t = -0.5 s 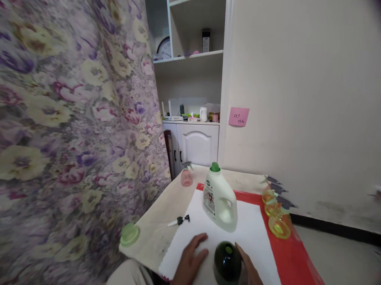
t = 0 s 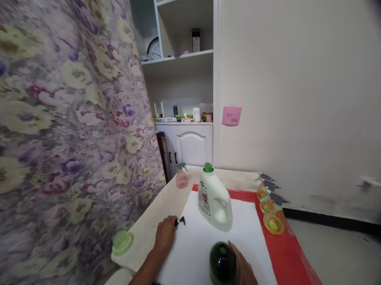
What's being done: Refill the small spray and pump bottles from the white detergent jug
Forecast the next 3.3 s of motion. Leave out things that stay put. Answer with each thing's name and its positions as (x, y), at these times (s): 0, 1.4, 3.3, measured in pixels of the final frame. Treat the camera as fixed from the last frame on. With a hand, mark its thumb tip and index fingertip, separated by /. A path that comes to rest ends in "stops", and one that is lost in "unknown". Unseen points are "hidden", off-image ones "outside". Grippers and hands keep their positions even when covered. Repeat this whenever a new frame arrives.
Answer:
dark green pump bottle: (224, 264) (225, 261) (230, 270)
black pump head with tube: (180, 221) (227, 244) (213, 230)
left hand: (174, 229)/(179, 222) (227, 256)/(227, 242) (217, 239)/(222, 233)
right hand: outside/(228, 242) outside/(226, 240) (248, 266)/(224, 258)

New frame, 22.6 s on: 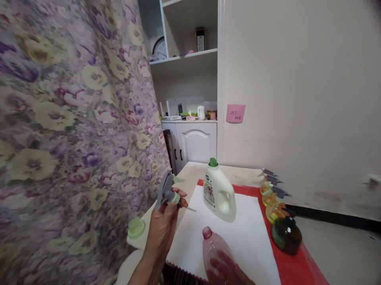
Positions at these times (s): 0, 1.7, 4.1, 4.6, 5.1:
pink translucent spray bottle: (218, 258) (207, 243) (208, 232) (207, 233) (203, 232)
gray and green trigger spray head: (167, 190) (186, 210) stops
white detergent jug with green spout: (218, 192) (218, 192) (231, 200) (257, 235) (251, 238)
left hand: (175, 200)/(176, 192) (206, 258)/(211, 231) (209, 247)/(201, 220) (210, 246)/(200, 219) (204, 222)/(205, 212)

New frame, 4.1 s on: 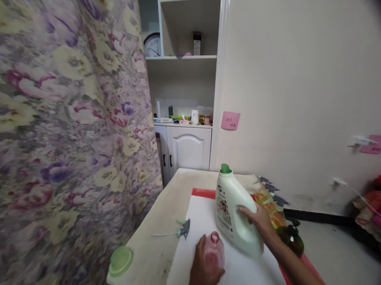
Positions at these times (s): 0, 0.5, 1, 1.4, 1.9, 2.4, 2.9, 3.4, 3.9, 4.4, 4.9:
white detergent jug with green spout: (238, 212) (278, 254) (275, 260) (269, 257) (261, 251) (261, 248) (260, 244) (260, 243) stops
left hand: (216, 271)/(204, 238) (218, 270)/(204, 237) (214, 243)/(213, 230) (217, 240)/(220, 232) (217, 240)/(220, 234) stops
right hand: (240, 208)/(244, 209) (285, 235)/(301, 256) (285, 252)/(291, 262) (274, 253)/(282, 263) (268, 252)/(274, 255) (267, 250)/(271, 247) (266, 248)/(272, 243) stops

